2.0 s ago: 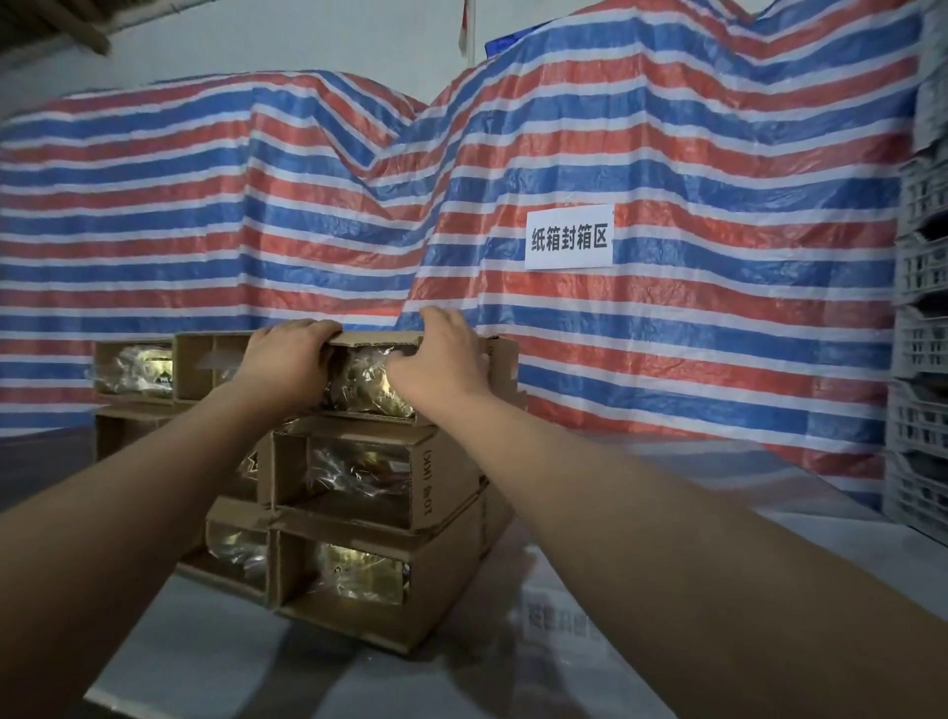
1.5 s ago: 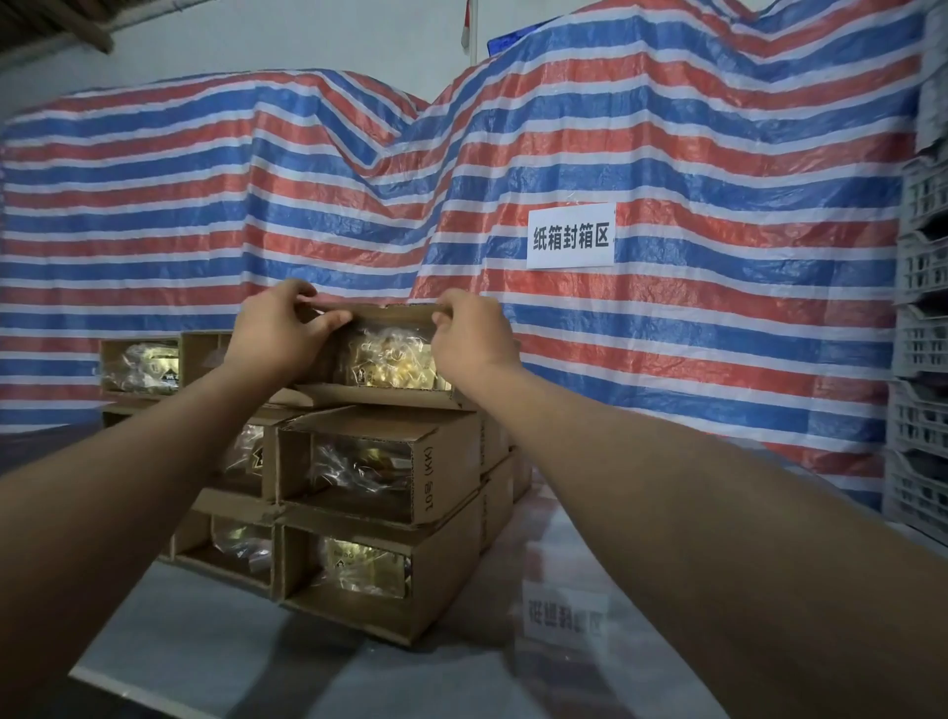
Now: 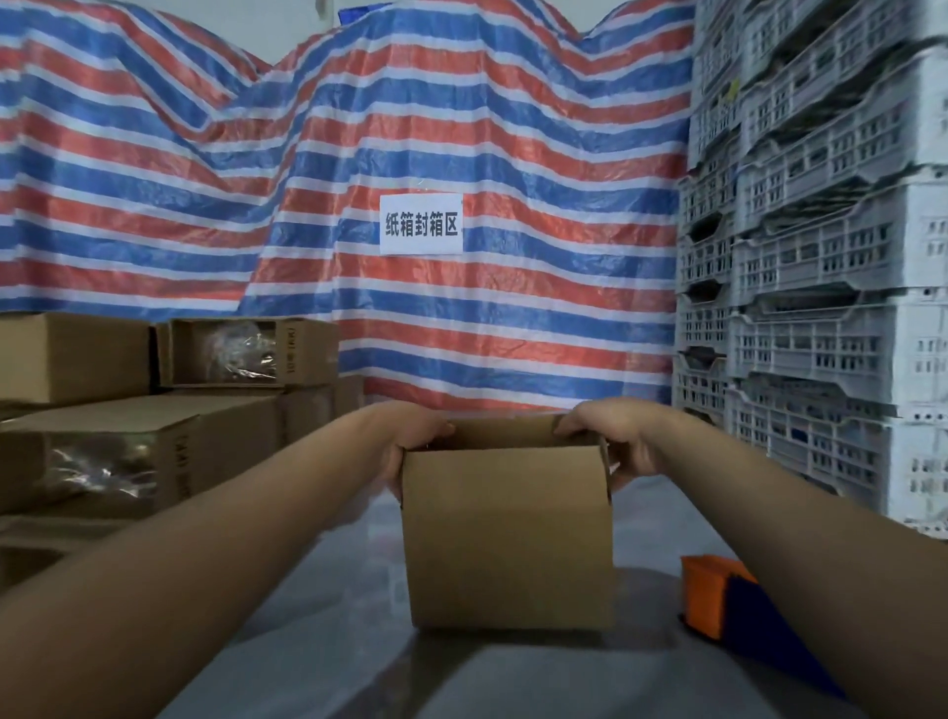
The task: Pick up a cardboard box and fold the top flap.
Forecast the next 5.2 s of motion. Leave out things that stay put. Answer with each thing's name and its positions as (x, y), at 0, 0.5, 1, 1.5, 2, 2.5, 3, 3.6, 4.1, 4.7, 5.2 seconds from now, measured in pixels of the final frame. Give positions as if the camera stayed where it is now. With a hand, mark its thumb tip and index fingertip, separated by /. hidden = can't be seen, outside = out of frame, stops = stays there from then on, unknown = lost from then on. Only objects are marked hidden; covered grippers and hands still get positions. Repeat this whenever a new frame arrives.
small brown cardboard box: (507, 526) (499, 526) (498, 530) (497, 531) (499, 531) (499, 531) (500, 534) (497, 536) (497, 545) stops
left hand: (456, 429)/(450, 445) (440, 432)/(454, 438) (437, 432)/(448, 436) (429, 443)/(430, 431) (419, 433)/(451, 452) (428, 436)/(442, 438) (430, 438)/(445, 445) (428, 443)/(451, 466) (430, 476)/(434, 447) (436, 464)/(448, 468) (535, 474)/(527, 432)
right hand: (562, 435)/(563, 442) (568, 418)/(547, 442) (585, 426)/(545, 459) (584, 426)/(540, 463) (579, 427)/(537, 462) (578, 426)/(534, 454) (541, 460)/(539, 456) (556, 442)/(539, 451) (541, 477)/(533, 450) (545, 473)/(540, 470) (546, 475)/(539, 473)

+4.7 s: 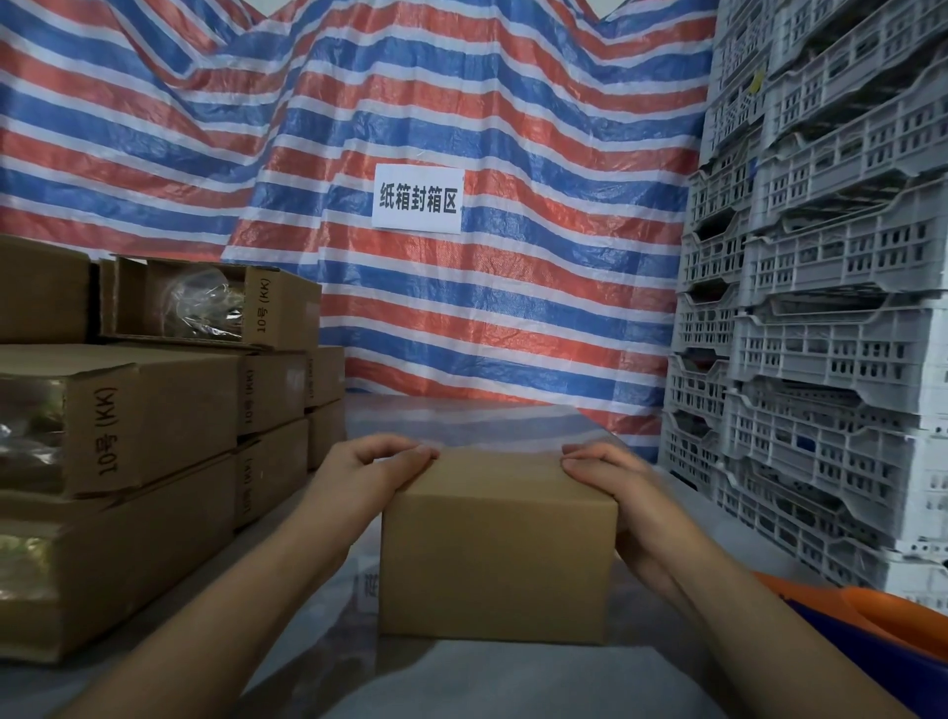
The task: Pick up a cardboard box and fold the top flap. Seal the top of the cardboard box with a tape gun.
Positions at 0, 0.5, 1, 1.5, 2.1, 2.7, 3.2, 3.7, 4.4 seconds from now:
orange and blue tape gun: (867, 637) (867, 637) (867, 637) (848, 661) (786, 578) (578, 389) (558, 404) stops
left hand: (429, 444)/(443, 450) (553, 462)/(541, 413) (570, 497)/(560, 446) (565, 501)/(555, 454) (570, 501)/(555, 452) (482, 392)/(521, 432) (455, 370)/(491, 400) (484, 375)/(506, 381) (454, 338)/(477, 382)
right hand: (557, 463)/(552, 460) (557, 465)/(549, 463) (588, 450)/(570, 438) (758, 580)/(871, 627) (735, 534)/(829, 593) (547, 286)/(539, 357) (504, 315)/(508, 372) (516, 317)/(513, 371) (511, 314)/(517, 372)

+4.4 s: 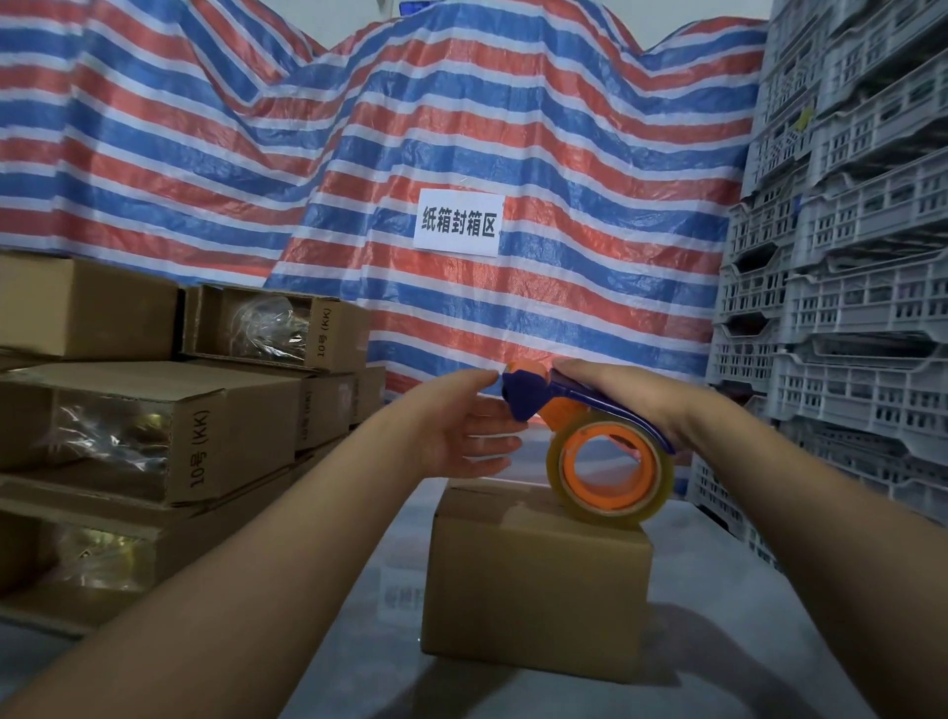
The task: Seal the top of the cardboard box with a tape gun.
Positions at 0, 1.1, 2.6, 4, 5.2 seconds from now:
orange and blue tape gun: (595, 443) (596, 443) (596, 462) (571, 468) (659, 465)
left hand: (502, 378)/(520, 420) (515, 394)/(520, 406) (431, 463)/(437, 458) (442, 486)/(442, 507) (458, 475)/(458, 496)
right hand: (555, 359)/(559, 413) (557, 356)/(562, 411) (514, 397)/(560, 435) (496, 416)/(533, 435) (560, 415)/(624, 439)

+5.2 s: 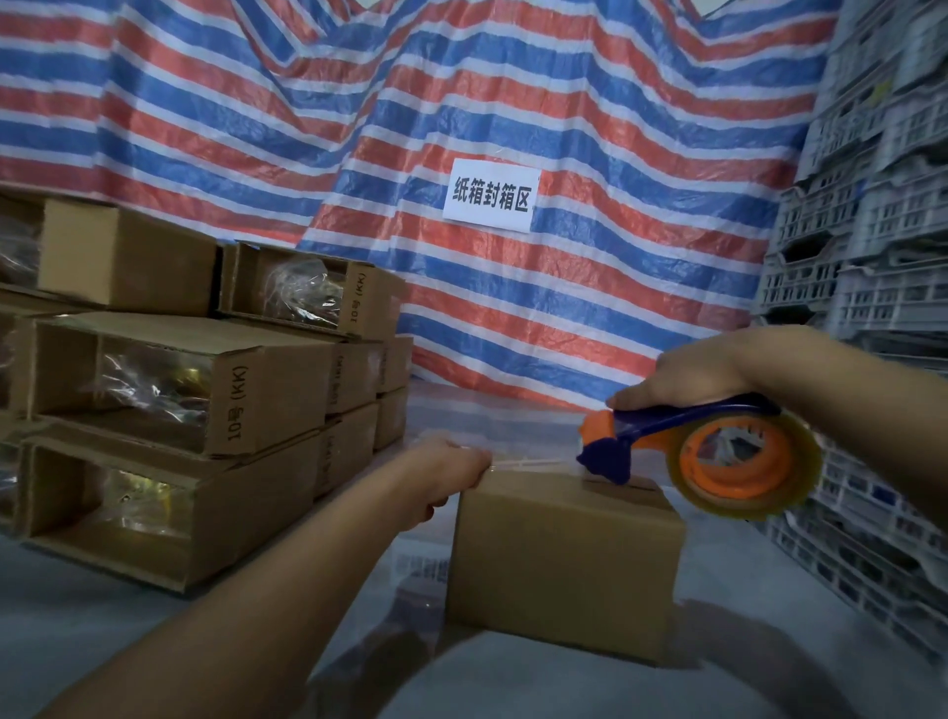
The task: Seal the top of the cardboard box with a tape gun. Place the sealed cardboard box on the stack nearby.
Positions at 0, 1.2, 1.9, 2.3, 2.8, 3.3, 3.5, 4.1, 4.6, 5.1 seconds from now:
small brown cardboard box: (566, 563) (568, 558) (566, 556) (559, 554) (558, 554) (548, 536) (507, 495) (483, 478) (488, 436) (488, 427)
orange and blue tape gun: (708, 452) (832, 551) (874, 604) outside (932, 665) stops
left hand: (488, 449)/(486, 470) (699, 541)/(665, 471) (704, 555)/(696, 480) (705, 558)/(682, 524) (650, 520)/(623, 426) (500, 459)/(492, 449) (472, 418)/(464, 451) (411, 419)/(416, 433) (446, 391)/(437, 414) (444, 388)/(438, 411)
right hand: (598, 395)/(663, 425) (699, 465)/(704, 474) (748, 527)/(824, 537) (797, 627)/(912, 690) (657, 473)/(644, 471) (601, 494)/(611, 488) (571, 441)/(581, 476) (554, 445)/(535, 462) (532, 407)/(521, 424) (555, 389)/(541, 407)

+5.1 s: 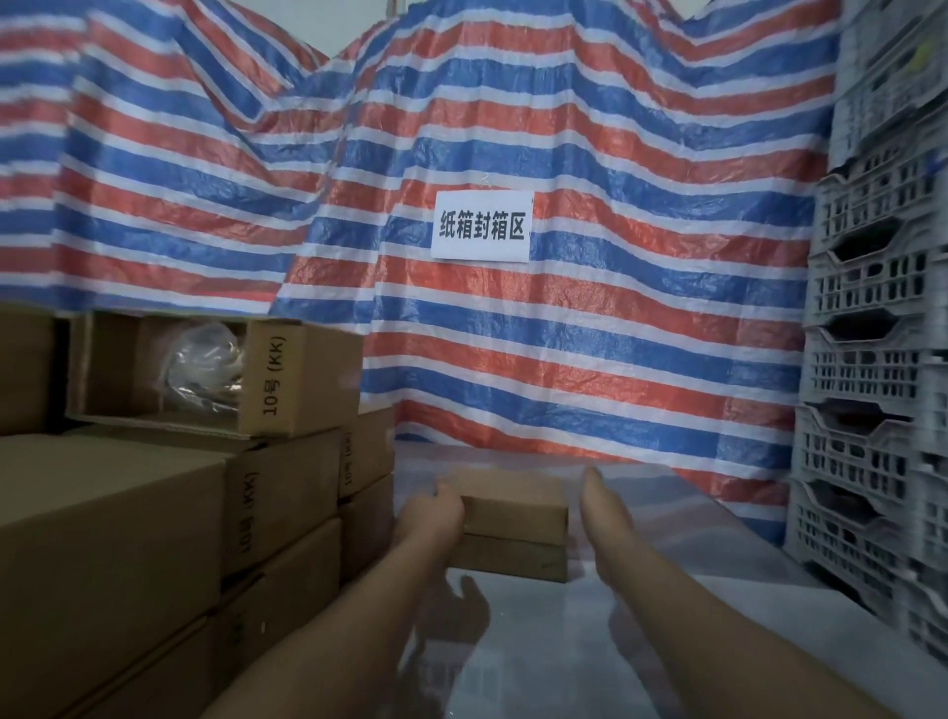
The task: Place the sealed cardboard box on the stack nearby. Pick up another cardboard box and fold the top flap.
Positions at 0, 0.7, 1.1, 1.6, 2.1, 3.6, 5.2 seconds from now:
small brown cardboard box: (504, 523) (483, 610) stops
small brown cardboard box: (25, 371) (25, 371) (25, 371) (66, 368) (67, 367) (426, 359) (617, 662)
left hand: (437, 475)/(433, 506) (211, 224)/(288, 399) outside outside outside outside (522, 613)/(599, 695)
right hand: (592, 464)/(575, 489) (651, 341)/(667, 366) (368, 304)/(309, 345) outside/(95, 206) outside (536, 14)/(501, 8) (931, 692)/outside

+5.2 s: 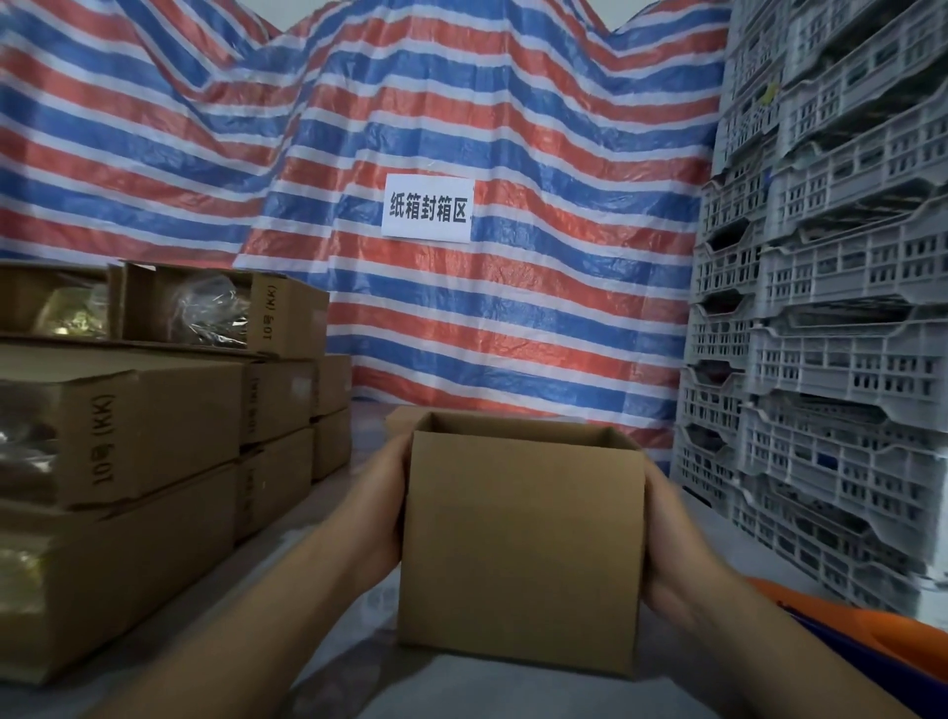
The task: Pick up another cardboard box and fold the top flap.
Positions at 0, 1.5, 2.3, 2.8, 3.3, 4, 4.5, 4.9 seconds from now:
small brown cardboard box: (523, 544) (520, 546) (520, 544) (519, 553) (520, 562) (520, 568) stops
left hand: (433, 433)/(468, 459) (459, 443)/(482, 471) (407, 401)/(475, 446) (456, 446)/(463, 464) (450, 465)/(446, 451) (447, 459)/(452, 447) (533, 416)/(520, 400) (596, 502)/(563, 461)
right hand: (604, 435)/(557, 467) (599, 448)/(561, 473) (586, 447)/(577, 481) (585, 468)/(569, 461) (576, 477)/(562, 452) (581, 478)/(568, 468) (577, 476)/(567, 476) (573, 479)/(569, 477)

